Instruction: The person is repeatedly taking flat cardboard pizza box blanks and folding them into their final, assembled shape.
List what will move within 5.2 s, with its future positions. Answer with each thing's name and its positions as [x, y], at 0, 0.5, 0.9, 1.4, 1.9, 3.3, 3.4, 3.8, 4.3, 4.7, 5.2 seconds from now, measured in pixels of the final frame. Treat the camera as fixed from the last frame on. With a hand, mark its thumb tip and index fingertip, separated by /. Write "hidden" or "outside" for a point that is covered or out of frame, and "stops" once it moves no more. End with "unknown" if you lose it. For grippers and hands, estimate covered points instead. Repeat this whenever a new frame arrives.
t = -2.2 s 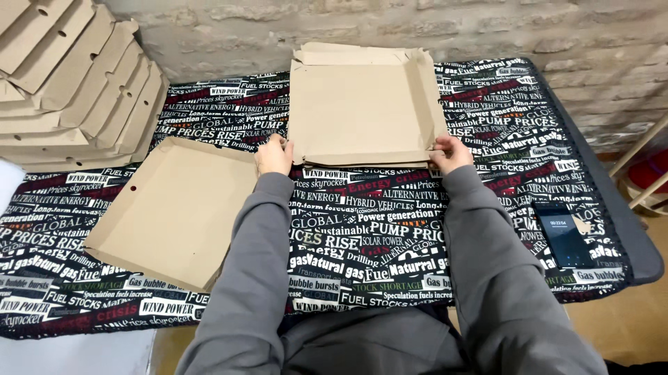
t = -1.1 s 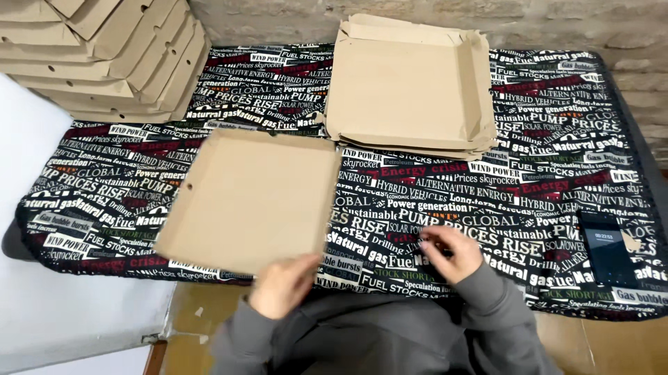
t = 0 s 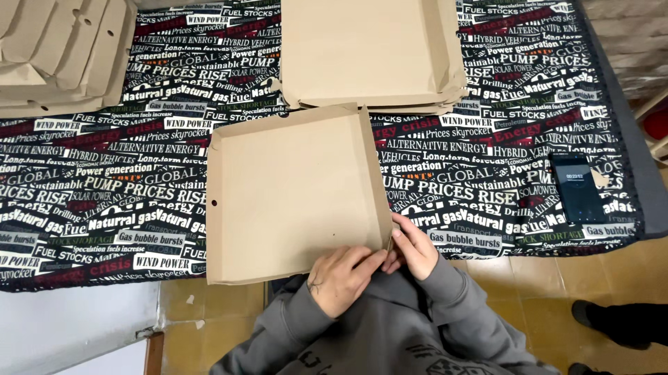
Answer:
brown cardboard pizza box lid: [294, 194] [289, 194] [289, 195] [322, 201] [392, 199] [410, 139] [397, 110] [384, 18] [366, 20] stops
left hand: [372, 261]/[385, 253] [371, 265]/[376, 255] [373, 265]/[375, 236] [210, 217]/[202, 199] [302, 132]/[307, 129] [303, 195]/[305, 173] [291, 178]/[291, 158] [289, 177]/[286, 165] [276, 169]/[271, 153] outside outside
right hand: [395, 231]/[387, 214] [381, 245]/[379, 222] [387, 267]/[384, 222] [424, 250]/[421, 224] [495, 260]/[494, 234] [502, 211]/[503, 187] [495, 186]/[494, 163] [466, 78]/[472, 55] [468, 69]/[479, 65] [464, 100]/[466, 101] [463, 97]/[464, 96]

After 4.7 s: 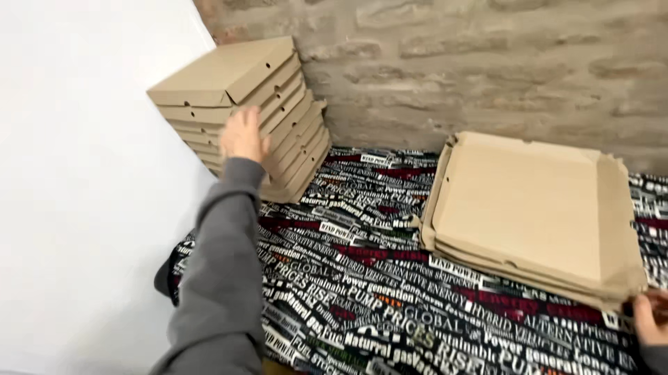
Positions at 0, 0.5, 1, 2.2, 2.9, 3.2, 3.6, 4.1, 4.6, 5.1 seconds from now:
brown cardboard pizza box lid: [224, 71] [216, 65] [218, 66] [338, 147] [490, 354] [496, 369] [320, 225] [317, 256] stops
brown cardboard pizza box base: hidden hidden hidden hidden hidden hidden [491, 347] [496, 354] [497, 366] [490, 367]
left hand: [270, 140]/[258, 110] [224, 93]/[222, 82] [223, 95]/[223, 83] [277, 214]/[280, 212] outside outside [318, 338]/[309, 323] [301, 317]/[265, 305] [412, 267]/[413, 254] [414, 251]/[418, 248]
right hand: [640, 293]/[643, 295] [639, 286]/[641, 286] [627, 282]/[632, 281] [644, 286]/[652, 283] outside/[612, 366] outside/[603, 360] outside/[610, 362] outside/[618, 372] outside outside

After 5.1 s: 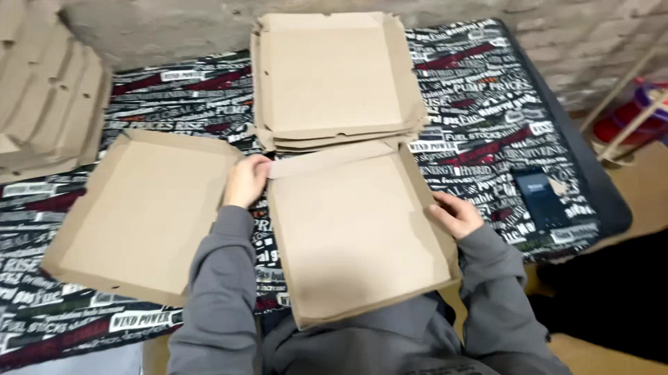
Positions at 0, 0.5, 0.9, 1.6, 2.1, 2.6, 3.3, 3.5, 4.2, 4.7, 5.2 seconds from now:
brown cardboard pizza box base: [360, 231] [359, 224] [359, 222] [341, 228] [343, 227] [341, 215] [344, 192] [342, 199] hidden [357, 88] [346, 88]
left hand: [267, 165]/[270, 161] [264, 288]/[260, 267] [295, 315]/[285, 289] [301, 322]/[293, 285] [311, 320]/[290, 283] [306, 319]/[280, 281] [301, 306]/[275, 282] [286, 310]/[275, 285] [258, 188]/[260, 174] [272, 135]/[253, 123] [215, 258]/[215, 241]
right hand: [433, 208]/[431, 194] [461, 259]/[456, 242] [459, 267]/[452, 248] [455, 277]/[450, 242] [455, 270]/[460, 250] [465, 273]/[477, 257] [472, 270]/[488, 264] [472, 261]/[487, 253] [460, 173]/[473, 161] [412, 114]/[429, 91] [393, 127]/[408, 106]

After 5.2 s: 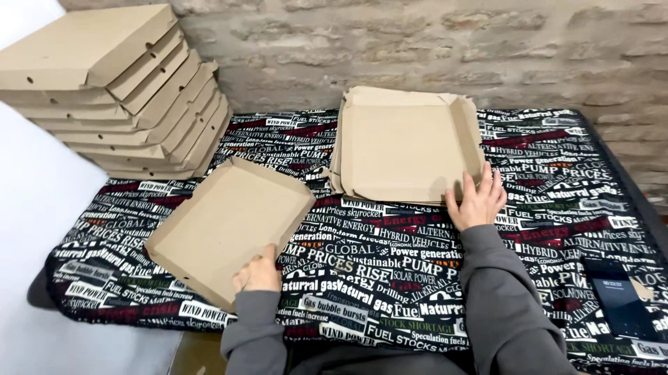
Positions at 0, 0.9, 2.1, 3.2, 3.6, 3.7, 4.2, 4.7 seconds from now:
brown cardboard pizza box lid: [232, 229] [353, 271] [376, 284] [379, 196] [348, 162] [347, 159] [362, 147] [398, 157]
left hand: [270, 272]/[272, 258] [381, 344]/[382, 306] [323, 211]/[323, 206] [300, 199]/[284, 197] [284, 197]/[273, 193] [283, 197]/[268, 195] [307, 201]/[295, 186] [334, 187]/[328, 181]
right hand: [449, 191]/[466, 175] [431, 217]/[418, 210] [435, 207]/[435, 199] [473, 177]/[462, 184] [416, 205]/[412, 190] [414, 209]/[412, 193] [426, 216]/[432, 186] [465, 185]/[471, 179]

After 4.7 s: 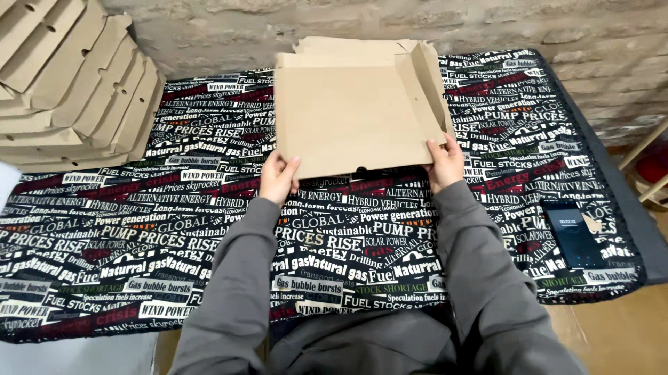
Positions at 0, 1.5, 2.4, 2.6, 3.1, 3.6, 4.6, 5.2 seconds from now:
brown cardboard pizza box lid: [360, 115] [360, 88] stops
brown cardboard pizza box lid: hidden outside [375, 181] [395, 211] [393, 232] [160, 151] [194, 197] [194, 197]
left hand: [294, 156]/[286, 149] outside [296, 250]/[304, 235] [319, 268]/[328, 261] [322, 311]/[317, 271] [194, 270]/[179, 270] [303, 318]/[299, 304] [308, 326]/[312, 326]
right hand: [432, 138]/[437, 131] [399, 160]/[406, 143] [436, 175]/[443, 156] [461, 195]/[463, 174] [483, 227]/[469, 201] [457, 238]/[458, 216] [434, 171]/[426, 166] [442, 174]/[447, 162]

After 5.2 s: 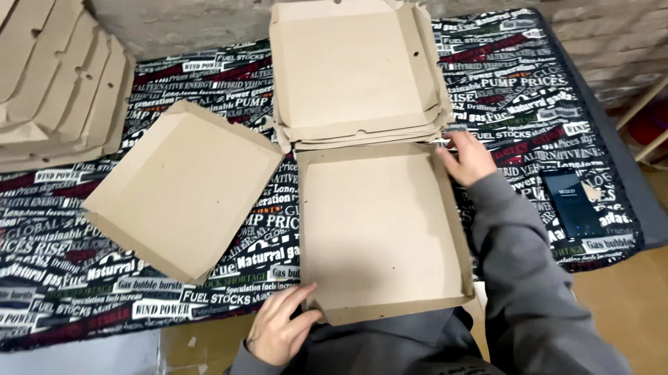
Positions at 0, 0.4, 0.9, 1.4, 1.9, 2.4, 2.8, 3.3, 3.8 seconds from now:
brown cardboard pizza box lid: [186, 192] [186, 192] [186, 192] [186, 192] [186, 192] [186, 192] [185, 189] [207, 208] [299, 231]
brown cardboard pizza box base: [381, 231] [385, 228] [383, 223] [385, 229] [380, 225] [358, 56] [354, 63] [349, 70] [349, 70]
left hand: [312, 316]/[316, 315] [312, 315]/[306, 315] [306, 315]/[309, 303] [305, 310]/[307, 321] [299, 325]/[297, 330] [296, 133]/[290, 121] [285, 188]/[267, 161] [267, 272]/[269, 267] [387, 312]/[382, 271]
right hand: [440, 150]/[444, 138] [475, 260]/[470, 247] [473, 286]/[471, 257] [470, 290]/[478, 257] [493, 272]/[497, 246] [443, 100]/[447, 82] [434, 94]/[441, 80] [410, 166]/[407, 154] [390, 229]/[387, 207]

